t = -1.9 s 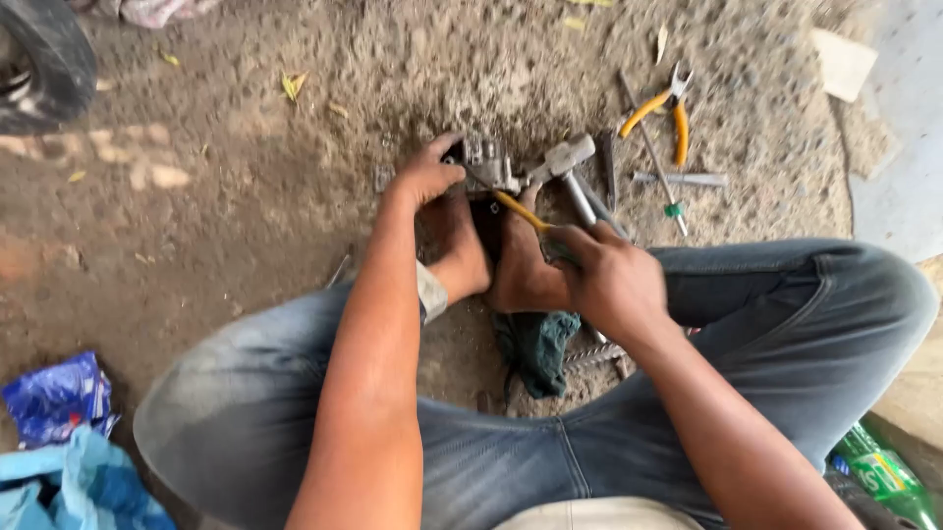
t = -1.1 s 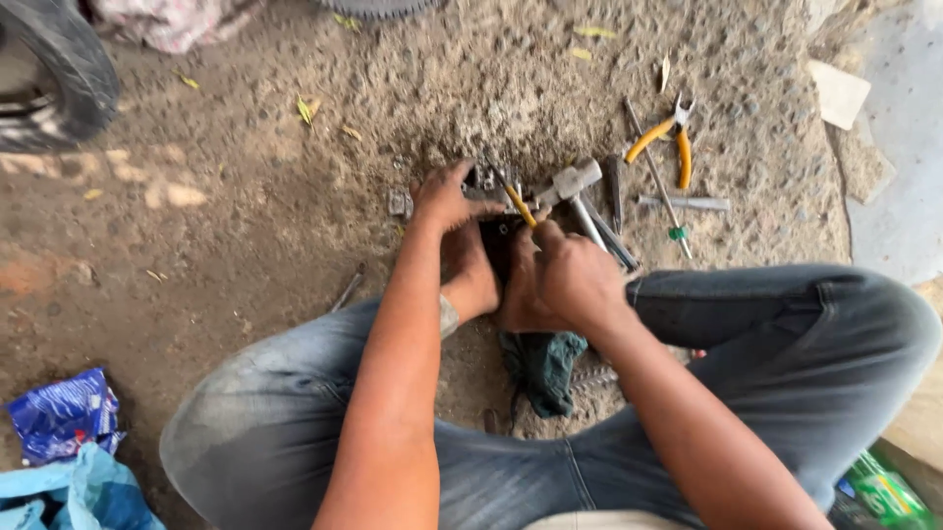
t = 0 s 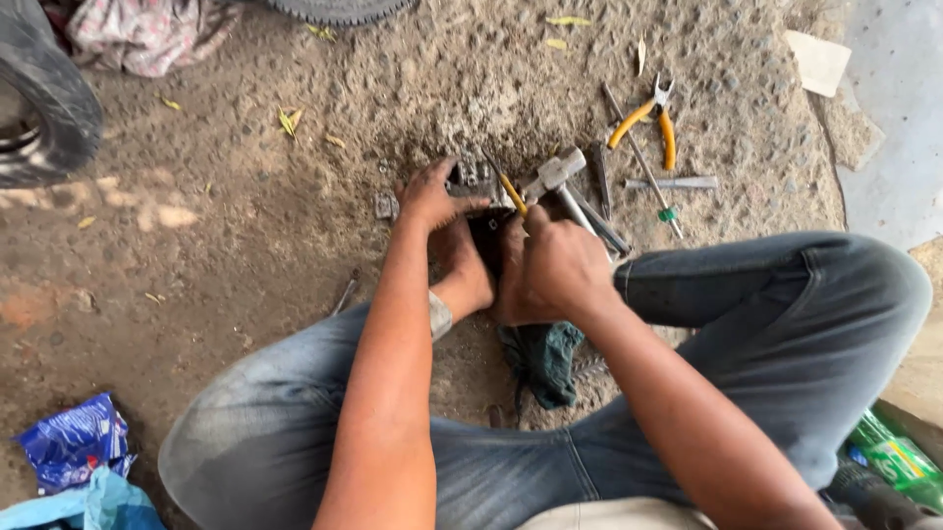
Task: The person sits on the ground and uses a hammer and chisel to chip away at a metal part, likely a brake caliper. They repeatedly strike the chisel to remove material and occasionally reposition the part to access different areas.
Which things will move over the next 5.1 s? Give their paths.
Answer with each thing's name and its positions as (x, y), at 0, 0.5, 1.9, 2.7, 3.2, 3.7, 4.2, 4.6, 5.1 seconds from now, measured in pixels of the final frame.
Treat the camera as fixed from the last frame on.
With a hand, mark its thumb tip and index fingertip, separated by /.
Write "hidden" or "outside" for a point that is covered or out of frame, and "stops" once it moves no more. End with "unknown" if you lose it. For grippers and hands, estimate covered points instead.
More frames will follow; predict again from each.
screwdriver with yellow shaft and green handle: (516, 199) (570, 163) (550, 188) (551, 188) (549, 182) (569, 195) (545, 201) (551, 182) (549, 226)
left hand: (490, 206)/(454, 152) (485, 228)/(464, 155) (480, 227)/(461, 154) (490, 221)/(459, 150) (491, 222)/(456, 151) (496, 222)/(457, 143) (498, 219)/(450, 138) (502, 216)/(455, 135) (494, 225)/(462, 144)
right hand: (534, 222)/(539, 215) (594, 169)/(586, 166) (579, 212)/(588, 214) (574, 207)/(576, 189) (586, 203)/(578, 184) (612, 223)/(605, 199) (579, 214)/(576, 227) (577, 189)/(571, 182) (579, 264)/(581, 236)

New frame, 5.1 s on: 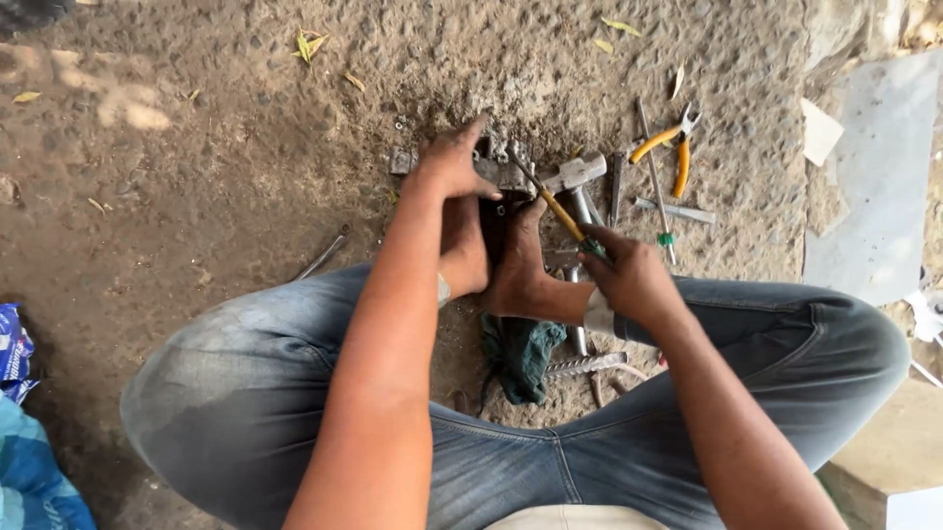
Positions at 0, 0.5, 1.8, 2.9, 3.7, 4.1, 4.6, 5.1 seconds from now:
screwdriver with yellow shaft and green handle: (561, 215) (556, 230) (543, 206) (572, 218) (570, 205) (616, 208) (585, 194) (576, 201)
left hand: (499, 203)/(481, 112) (429, 173)/(430, 148) (452, 172)/(444, 141) (495, 208)/(444, 133) stops
right hand: (586, 259)/(589, 231) (586, 277)/(577, 242) (570, 239)/(558, 218) (605, 245)/(602, 228) (605, 236)/(596, 222) (638, 244)/(641, 239) (637, 215)/(612, 204) (617, 236)/(610, 226)

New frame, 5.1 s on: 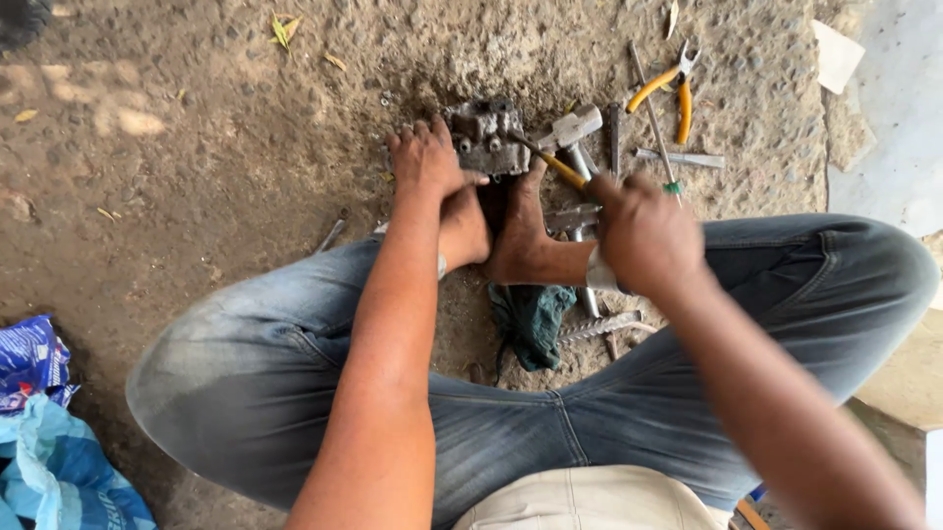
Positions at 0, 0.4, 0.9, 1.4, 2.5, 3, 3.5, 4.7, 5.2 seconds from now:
screwdriver with yellow shaft and green handle: (564, 171) (568, 159) (556, 183) (540, 193) (578, 163) (560, 135) stops
right hand: (609, 203)/(602, 194) (630, 169)/(593, 166) (593, 219)/(579, 205) (566, 238)/(565, 223) (638, 186)/(614, 178) (633, 129)/(604, 133) (619, 140)/(605, 137) (609, 141)/(602, 135) (619, 126)/(617, 135)

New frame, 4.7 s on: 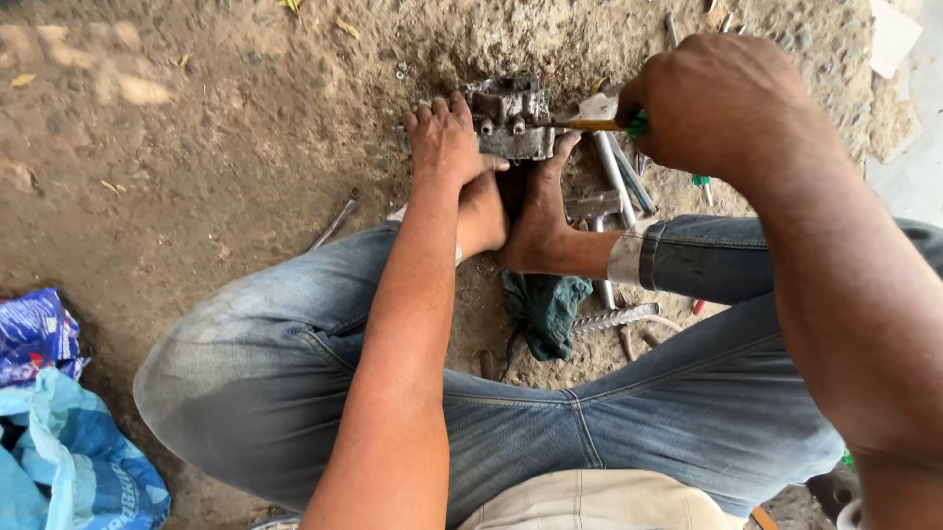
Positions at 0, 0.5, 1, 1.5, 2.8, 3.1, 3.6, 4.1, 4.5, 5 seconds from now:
screwdriver with yellow shaft and green handle: (598, 125) (597, 120) (599, 112) (599, 149) (612, 129) (612, 157) (613, 133) (607, 121) (598, 113) (631, 167)
right hand: (646, 129)/(637, 121) (658, 112)/(654, 121) (671, 108)/(655, 120) (647, 168)/(633, 163) (667, 140)/(646, 137) (652, 173)/(645, 162) (657, 147)/(652, 141) (673, 134)/(657, 129) (618, 158)/(621, 151) (657, 182)/(648, 169)

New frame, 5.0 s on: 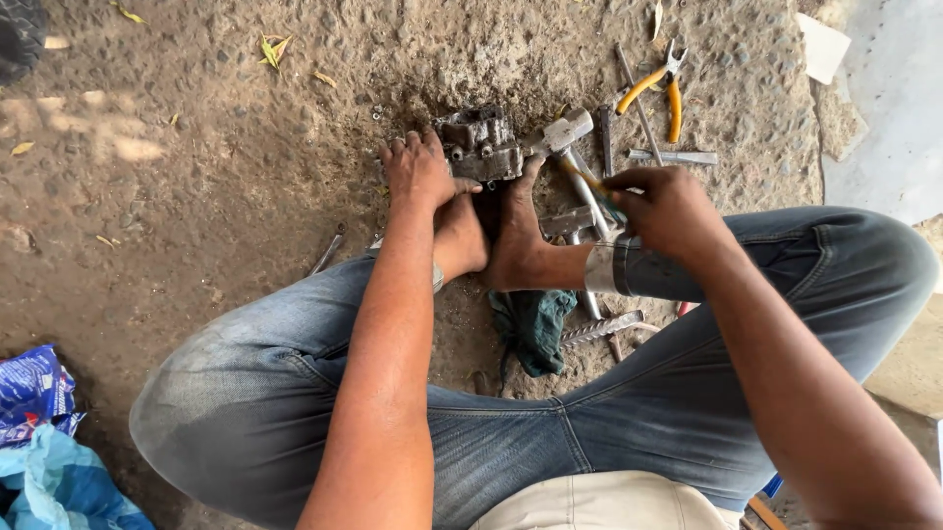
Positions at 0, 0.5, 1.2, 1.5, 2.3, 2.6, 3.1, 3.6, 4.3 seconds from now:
screwdriver with yellow shaft and green handle: (591, 181) (611, 170) (572, 177) (566, 186) (569, 182) (575, 136) (572, 160) (559, 137) (570, 142)
right hand: (615, 192)/(607, 182) (627, 198)/(625, 184) (606, 201)/(598, 187) (600, 208)/(595, 197) (600, 199)/(596, 188) (623, 142)/(615, 131) (603, 179)/(605, 172) (615, 152)/(585, 150) (606, 145)/(598, 136)

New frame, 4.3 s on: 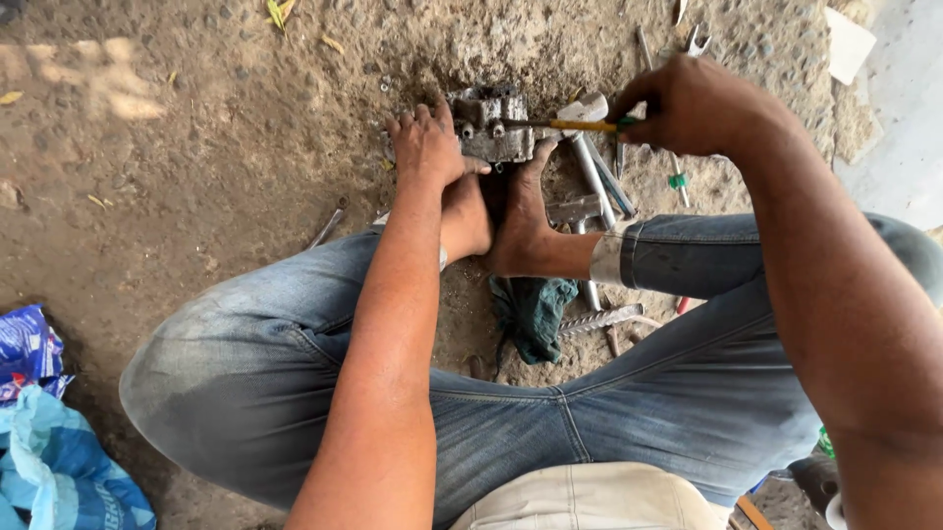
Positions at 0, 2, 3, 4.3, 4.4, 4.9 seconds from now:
screwdriver with yellow shaft and green handle: (584, 125) (547, 187) (544, 177) (567, 200) (552, 212) (553, 200)
gray metal engine casing: (471, 128) (473, 128) (465, 119) (463, 120) (449, 115) (456, 107)
left hand: (487, 172)/(435, 90) (418, 80)/(448, 111) (456, 119)/(449, 134) (411, 76)/(411, 85) (427, 65)/(368, 23) (439, 78)/(415, 4)
right hand: (621, 131)/(613, 120) (582, 241)/(568, 202) (580, 238)/(559, 197) (589, 250)/(579, 215) (580, 259)/(572, 228) (578, 241)/(575, 201)

